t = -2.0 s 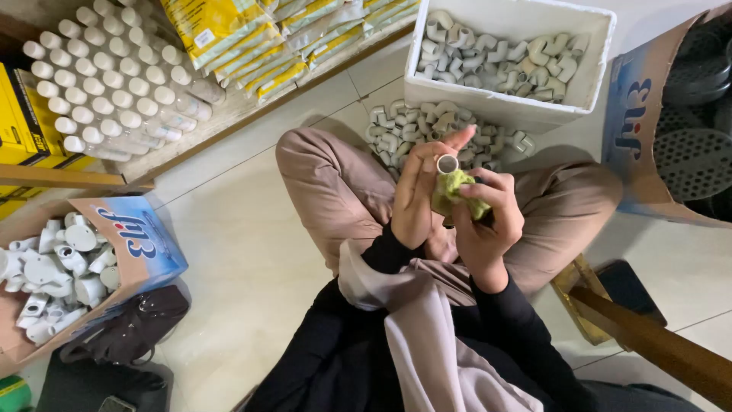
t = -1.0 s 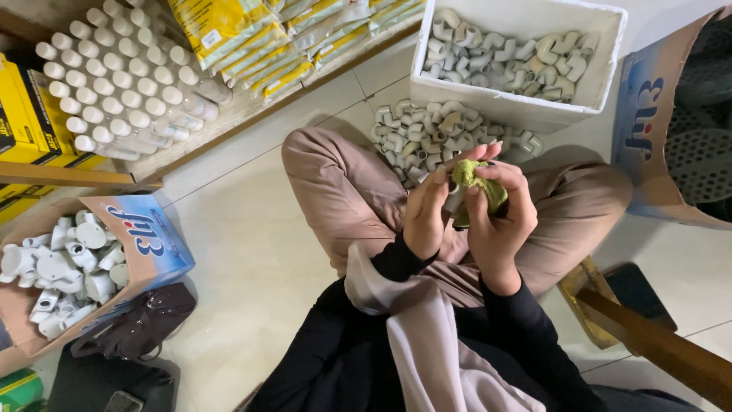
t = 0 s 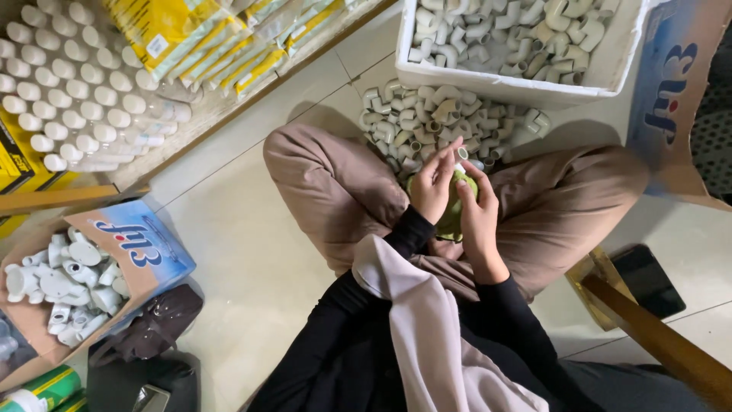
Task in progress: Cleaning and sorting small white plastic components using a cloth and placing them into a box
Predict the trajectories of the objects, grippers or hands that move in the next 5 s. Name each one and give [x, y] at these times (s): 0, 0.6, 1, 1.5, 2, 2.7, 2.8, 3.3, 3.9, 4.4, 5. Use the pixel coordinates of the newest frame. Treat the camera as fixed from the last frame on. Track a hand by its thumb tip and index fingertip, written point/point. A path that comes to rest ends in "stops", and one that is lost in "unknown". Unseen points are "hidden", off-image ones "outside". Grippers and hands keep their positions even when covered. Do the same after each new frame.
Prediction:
green cloth: [455, 204] [484, 172] [476, 174] [483, 170] [482, 166] [503, 189] [502, 196] [440, 247] [469, 233] [475, 254] [467, 243]
white plastic elbow fitting: hidden hidden hidden hidden hidden [469, 162] [459, 177] [435, 194] [436, 231] [449, 241] [443, 238]
left hand: [449, 153]/[456, 136] [481, 149]/[482, 126] [490, 84]/[511, 70] [509, 84]/[513, 82] [523, 57]/[515, 65] [465, 177]/[473, 125] [459, 196]/[462, 145] [418, 220]/[432, 170] [434, 258]/[439, 194] [445, 271]/[455, 202] [440, 237]/[449, 210]
right hand: [461, 181]/[464, 161] [498, 138]/[496, 130] [506, 143]/[509, 130] [502, 148]/[501, 138] [501, 148]/[495, 140] [536, 187]/[549, 163] [521, 201]/[533, 198] [457, 232]/[447, 227] [468, 229]/[468, 220] [481, 238]/[482, 228] [469, 228]/[471, 215]

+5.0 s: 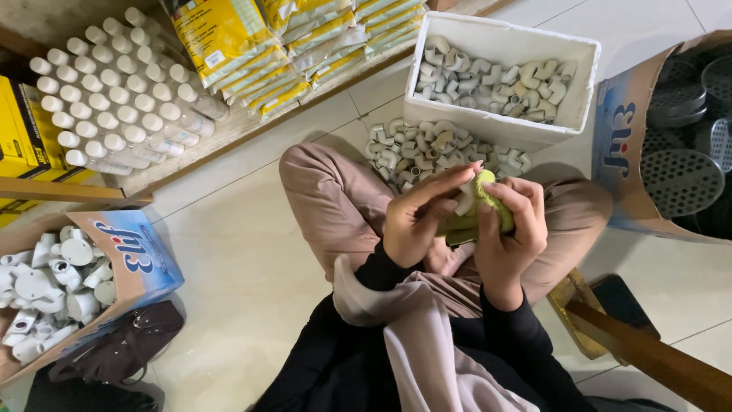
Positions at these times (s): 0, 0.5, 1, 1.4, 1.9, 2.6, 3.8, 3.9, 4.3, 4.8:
green cloth: [483, 209] [480, 207] [474, 208] [482, 203] [479, 200] [474, 211] [447, 213] [438, 219] [464, 202] [468, 222]
white plastic elbow fitting: [465, 198] [465, 190] [458, 188] [463, 195] [463, 182] [461, 191] [432, 219] [434, 217] [441, 209] [433, 197]
left hand: [462, 199]/[472, 173] [462, 200]/[467, 168] [451, 194]/[456, 170] [458, 194]/[466, 179] [463, 189]/[463, 175] [455, 196]/[478, 169] [431, 190]/[434, 142] [404, 197]/[425, 141] [403, 186]/[438, 145] [466, 196]/[503, 191]
right hand: [485, 195]/[486, 184] [479, 199]/[482, 189] [480, 193]/[482, 177] [489, 192]/[491, 176] [473, 200]/[479, 192] [473, 202]/[474, 196] [445, 218]/[453, 219] [441, 229]/[446, 231] [464, 209]/[469, 209] [465, 204]/[485, 173]

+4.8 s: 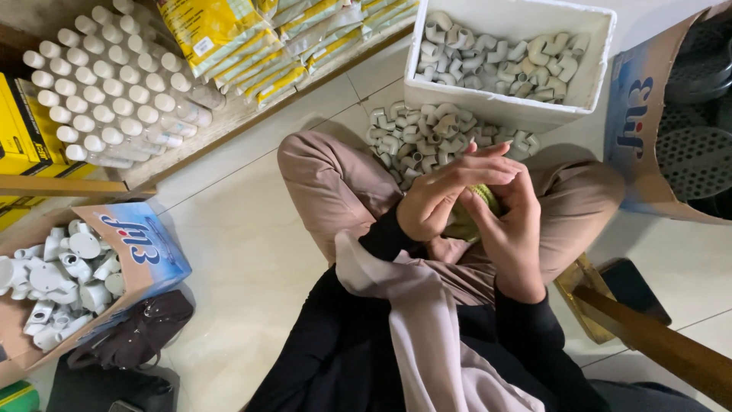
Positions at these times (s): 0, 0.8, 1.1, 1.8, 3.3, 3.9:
green cloth: [471, 209] [438, 191] [444, 217] [454, 198] [462, 218] [456, 221]
white plastic elbow fitting: [434, 184] [424, 167] [430, 189] [441, 195] [493, 166] hidden
left hand: [468, 183]/[507, 177] [388, 151]/[396, 118] [418, 159]/[428, 128] [419, 168]/[452, 143] [481, 177]/[482, 159] [486, 160]/[488, 150]
right hand: [468, 190]/[489, 157] [443, 196]/[466, 158] [455, 200]/[460, 165] [464, 201]/[465, 183] [486, 173]/[480, 177] [477, 172]/[469, 175]

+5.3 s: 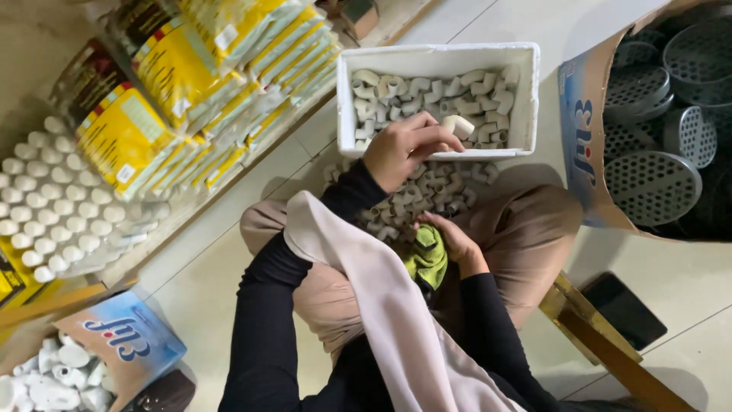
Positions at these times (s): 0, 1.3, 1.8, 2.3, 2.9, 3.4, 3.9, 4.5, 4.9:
green cloth: [427, 256] [383, 334] [394, 320] [391, 309] [393, 337] [405, 299] [393, 309] [394, 317] [396, 319]
white plastic elbow fitting: [456, 126] [358, 298] [356, 310] [360, 345] [365, 361] [378, 307] [370, 308] [385, 291] [372, 308]
left hand: [449, 146]/[459, 148] [362, 314]/[365, 322] [361, 333]/[333, 290] [340, 352]/[363, 277] [362, 373]/[357, 287] [391, 322]/[377, 297] [391, 330]/[372, 313] [397, 325]/[375, 269] [396, 332]/[360, 285]
right hand: [422, 212]/[413, 224] [388, 335]/[385, 320] [397, 316]/[395, 293] [378, 317]/[374, 313] [396, 341]/[388, 307] [412, 300]/[401, 296] [395, 305]/[384, 301] [403, 309]/[387, 301] [404, 306]/[382, 304]

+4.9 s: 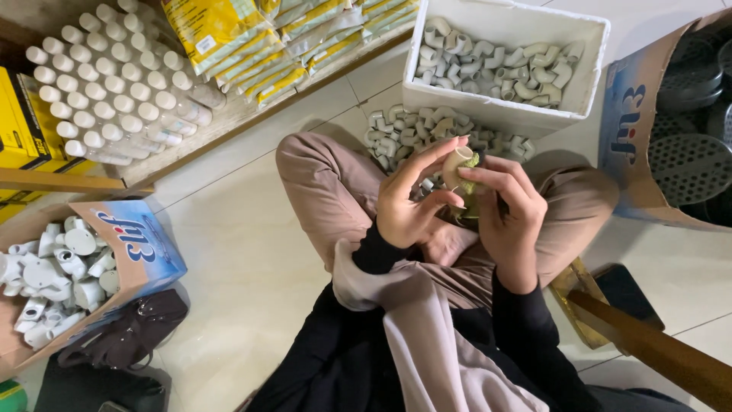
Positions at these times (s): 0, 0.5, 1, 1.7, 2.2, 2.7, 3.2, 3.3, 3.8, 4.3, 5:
green cloth: [471, 189] [477, 186] [464, 202] [471, 195] [487, 188] [459, 200] [470, 196] [467, 195] [470, 186] [454, 208] [442, 211]
white plastic elbow fitting: [456, 166] [467, 188] [460, 184] [456, 182] [461, 190] [450, 172] [454, 176] [456, 177] [455, 170] [455, 176] [435, 166]
left hand: [472, 197]/[454, 136] [479, 215]/[475, 157] [479, 208]/[478, 159] [479, 209]/[465, 152] [480, 213]/[471, 154] [471, 201]/[454, 136] [439, 202]/[460, 139] [446, 184]/[456, 149] [454, 172]/[454, 152] [447, 181]/[446, 167] [429, 168]/[423, 157]
right hand: [482, 176]/[461, 171] [491, 177]/[484, 175] [483, 181]/[472, 177] [466, 184]/[475, 184] [473, 177]/[483, 174] [469, 184]/[460, 183] [472, 193]/[480, 176] [480, 186]/[483, 175] [486, 178]/[481, 166] [474, 174]/[465, 179] [449, 175]/[447, 169]

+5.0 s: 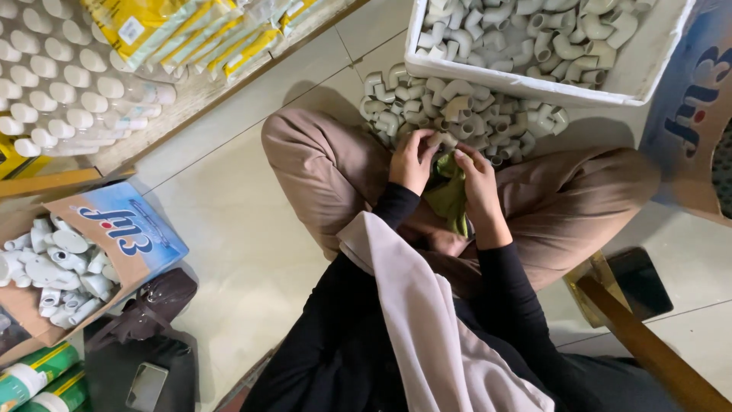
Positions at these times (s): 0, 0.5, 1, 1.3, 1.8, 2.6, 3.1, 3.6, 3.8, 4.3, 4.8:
green cloth: [450, 192] [472, 201] [483, 203] [511, 205] [499, 207] [551, 239] [503, 288] [512, 288] [584, 276] [518, 284] [549, 274]
white plastic elbow fitting: hidden hidden hidden hidden hidden [529, 210] [518, 274] [517, 271] [530, 287] [502, 323] [527, 288]
left hand: [436, 144]/[430, 131] [426, 147]/[421, 131] [485, 72]/[494, 62] [522, 69]/[525, 76] [525, 72]/[512, 74] [510, 227]/[524, 175] [517, 297]/[516, 263] [518, 292]/[516, 252] [520, 309]/[523, 259] [496, 345]/[497, 286] [530, 309]/[536, 255]
right hand: [460, 151]/[458, 142] [503, 173]/[491, 169] [524, 178]/[502, 174] [520, 173]/[497, 170] [509, 176]/[485, 178] [579, 264]/[609, 217] [525, 276]/[513, 279] [519, 270]/[522, 272] [601, 259]/[604, 249] [544, 277]/[551, 256] [563, 272]/[575, 257]

